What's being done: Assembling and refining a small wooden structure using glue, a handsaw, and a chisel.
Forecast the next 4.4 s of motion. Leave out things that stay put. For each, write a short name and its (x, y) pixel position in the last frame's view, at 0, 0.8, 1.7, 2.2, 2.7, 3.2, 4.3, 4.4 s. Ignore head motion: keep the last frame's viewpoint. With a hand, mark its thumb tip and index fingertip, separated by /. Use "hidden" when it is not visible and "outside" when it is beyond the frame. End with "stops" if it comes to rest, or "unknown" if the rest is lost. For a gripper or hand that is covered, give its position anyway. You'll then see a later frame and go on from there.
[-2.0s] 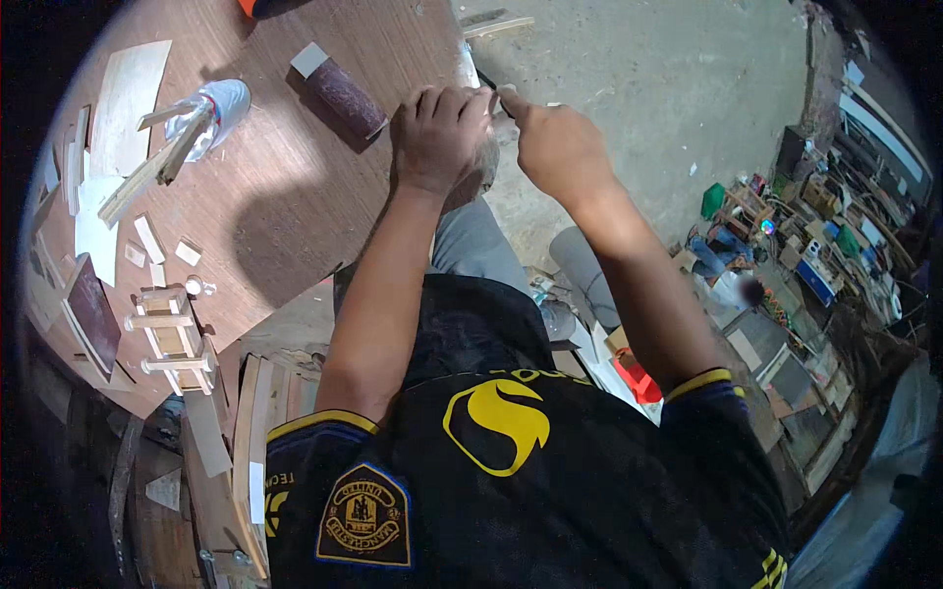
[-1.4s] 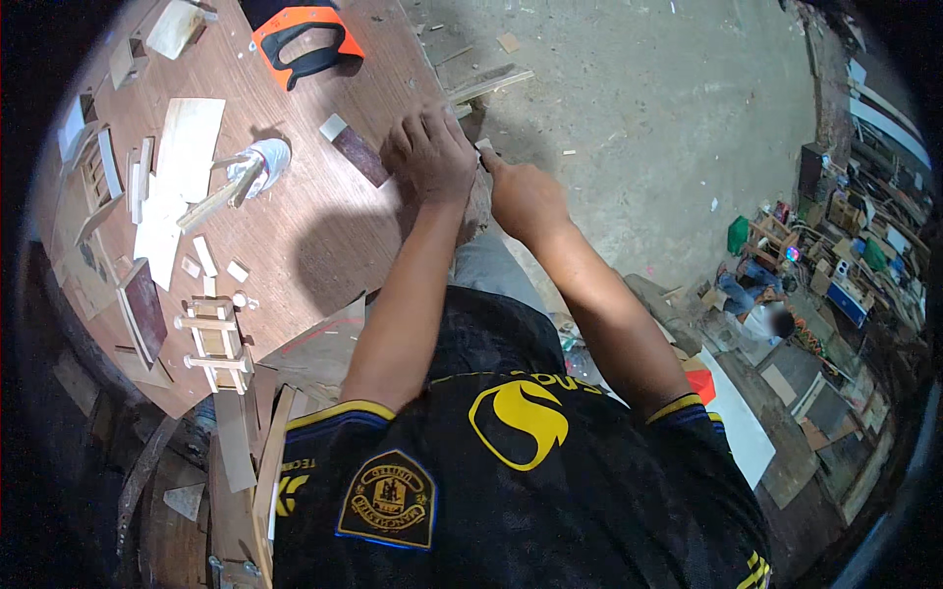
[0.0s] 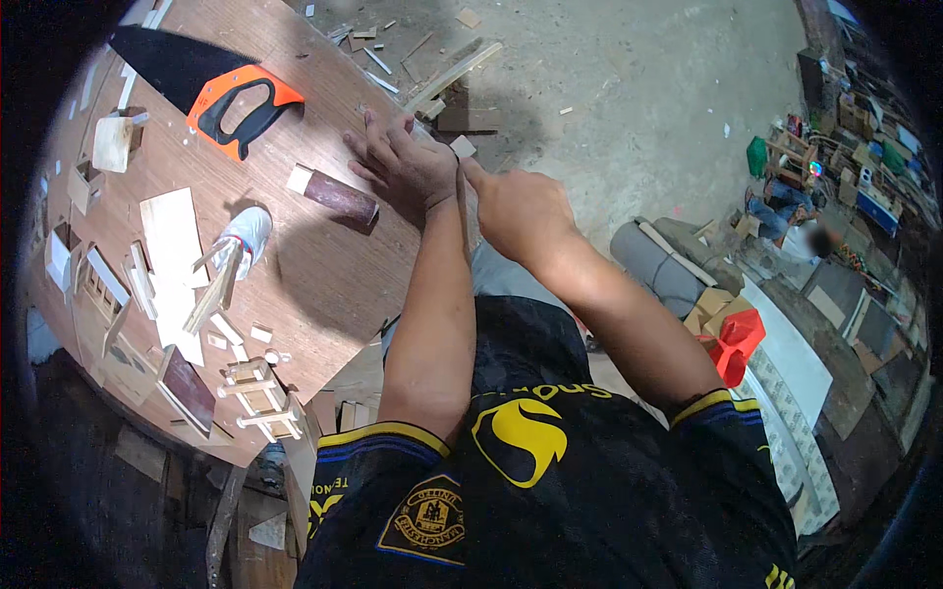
small thin saw with black handle: (461, 165) (456, 159) (459, 159) (461, 160) (464, 168) (460, 158) (460, 140) (459, 139)
left hand: (409, 129)/(405, 115) (411, 128)/(406, 120) (415, 128)/(405, 123) (420, 127)/(416, 125) (416, 128)/(412, 127) (414, 127)/(399, 115) (455, 164)/(447, 137) (455, 165)/(447, 138)
right hand: (498, 200)/(474, 166) (486, 192)/(465, 165) (496, 193)/(469, 157) (498, 197)/(469, 164) (505, 201)/(480, 172) (508, 199)/(478, 167) (505, 168)/(482, 150) (508, 167)/(482, 148)

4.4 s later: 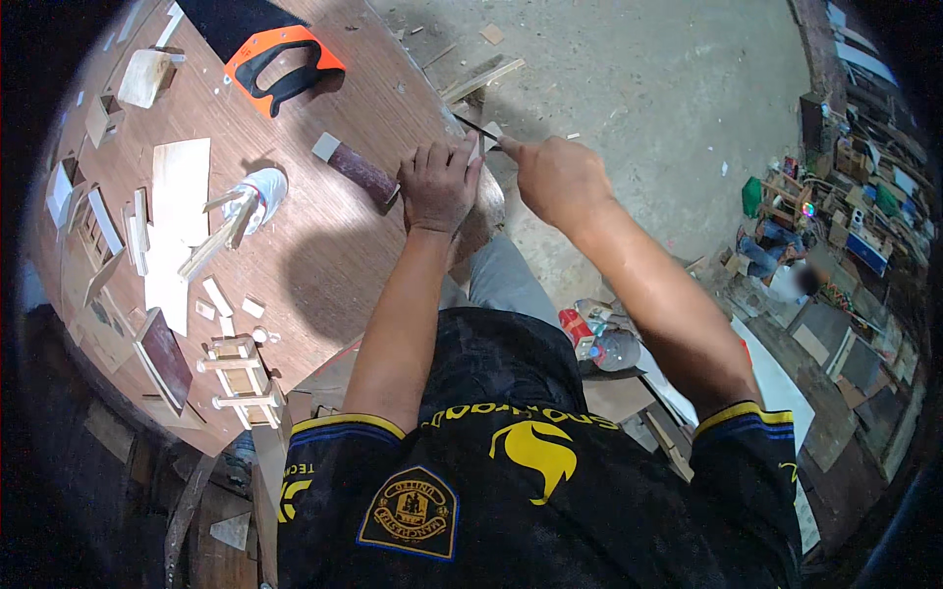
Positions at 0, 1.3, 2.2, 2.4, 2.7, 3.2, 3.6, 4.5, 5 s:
small thin saw with black handle: (488, 134) (490, 145) (498, 155) (486, 149) (484, 147) (482, 142) (490, 149) (496, 154) (482, 145)
right hand: (532, 165)/(508, 146) (538, 194)/(505, 160) (543, 209)/(512, 165) (535, 198)/(503, 156) (539, 191)/(502, 152) (528, 181)/(497, 145) (529, 177)/(521, 170) (538, 169)/(507, 144) (535, 171)/(508, 152)

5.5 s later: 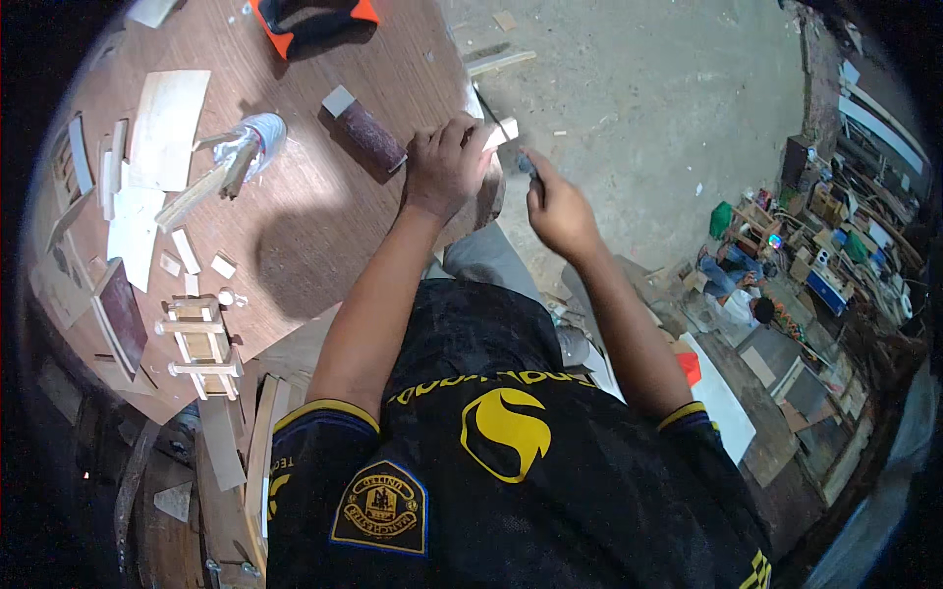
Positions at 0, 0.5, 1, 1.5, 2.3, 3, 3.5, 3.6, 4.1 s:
small thin saw with black handle: (514, 147) (523, 169) (430, 104) (352, 169) (352, 201) stops
small pale wood block: (500, 134) (488, 153) (423, 121) stops
small white glue bottle: (228, 297) (228, 297) (228, 297) (228, 297) (236, 286) (241, 314) stops
left hand: (490, 155)/(488, 126) (462, 183)/(444, 165) (378, 339)/(368, 336) (308, 393)/(307, 382) (154, 365)/(155, 352) (161, 314)/(161, 303) (164, 313)/(162, 302) stops
right hand: (535, 190)/(527, 151) (539, 206)/(530, 168) (471, 131)/(445, 95) (419, 183)/(386, 166) (251, 281)/(240, 262) (252, 308)/(240, 290) stops

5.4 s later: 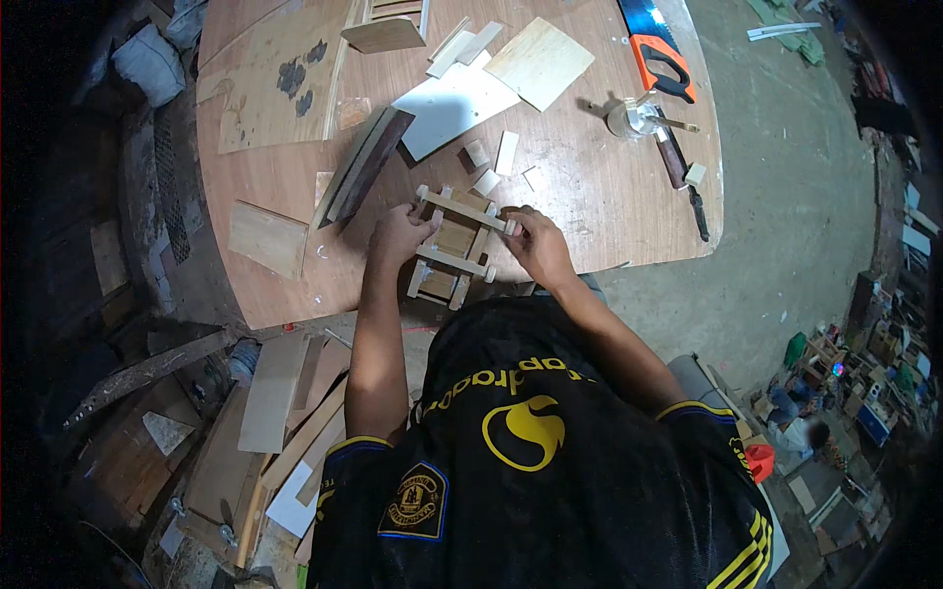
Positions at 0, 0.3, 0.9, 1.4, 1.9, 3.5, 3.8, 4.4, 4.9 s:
left hand: (438, 221)/(412, 207) (438, 227)/(419, 212) (416, 209)/(414, 187) (416, 208)/(416, 189) (417, 210)/(414, 190) (414, 209)/(414, 185) (409, 208)/(405, 181) (479, 226)/(486, 206) (481, 222)/(485, 209)

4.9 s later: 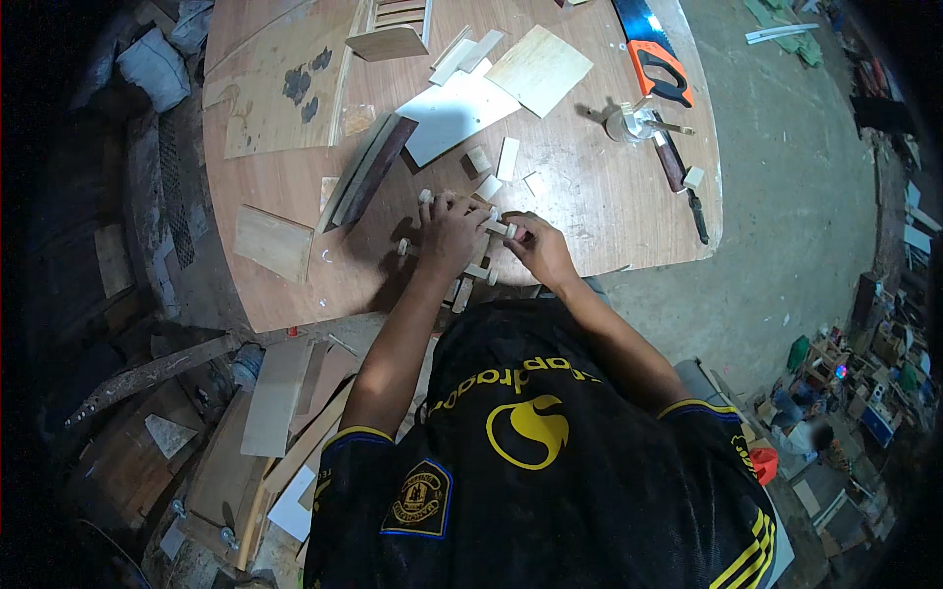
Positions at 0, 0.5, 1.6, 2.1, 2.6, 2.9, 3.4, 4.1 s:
small white glue bottle: (517, 233) (516, 234) (533, 188) (494, 189) (482, 188) (480, 194) (484, 194) (503, 183)
small wooden cart with wheels: (457, 252) (457, 252) (457, 252) (458, 245) (457, 248) (454, 248) (443, 261) (434, 262)
left hand: (483, 227)/(487, 215) (484, 228)/(487, 219) (397, 297)/(393, 289) (433, 296)/(429, 292) (437, 296)/(442, 295) (434, 298)/(438, 290) (420, 309)/(425, 300) (374, 309)/(383, 292)
right hand: (509, 245)/(509, 220) (507, 244)/(507, 220) (524, 195)/(520, 185) (485, 190)/(481, 192) (477, 197)/(474, 191) (470, 201)/(473, 193) (478, 206)/(477, 203) (489, 202)/(476, 196)

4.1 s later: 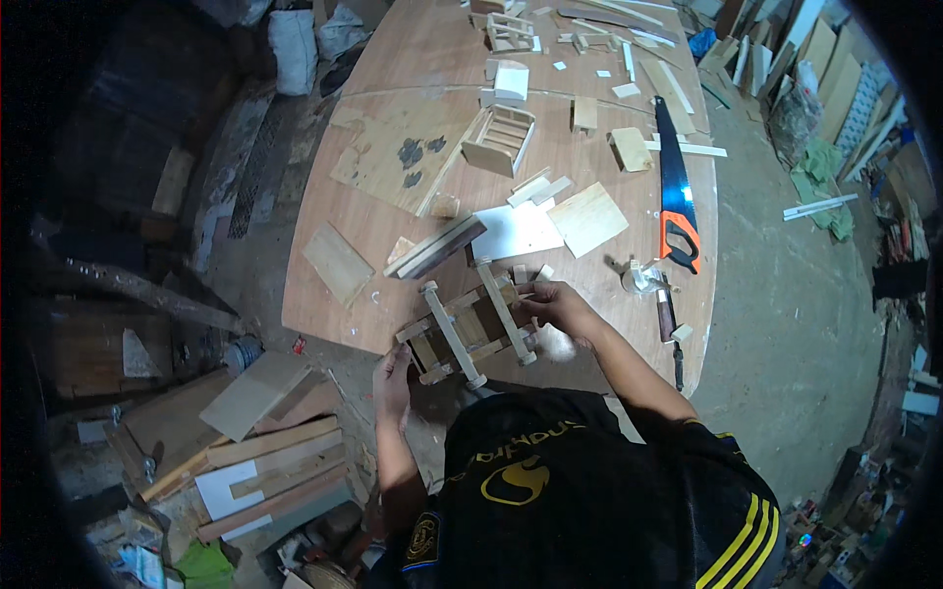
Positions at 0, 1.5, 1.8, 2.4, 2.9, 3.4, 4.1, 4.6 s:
small white glue bottle: (533, 294) hidden hidden hidden hidden hidden hidden (458, 333)
small wooden cart with wheels: (467, 328) (370, 124) (394, 86) (417, 70) (417, 69) (421, 71) (415, 64) (415, 64)
left hand: (404, 348)/(414, 340) (344, 118)/(353, 135) (365, 83)/(373, 97) (383, 66)/(386, 83) (384, 68)/(391, 81) (361, 89)/(369, 95) (315, 218)/(331, 216) (392, 293)/(396, 289)
right hand: (519, 305)/(511, 298) (410, 123)/(412, 125) (430, 86)/(431, 89) (448, 65)/(449, 70) (450, 66)/(451, 71) (454, 67)/(452, 73) (448, 78)/(450, 82) (444, 328)/(440, 309)

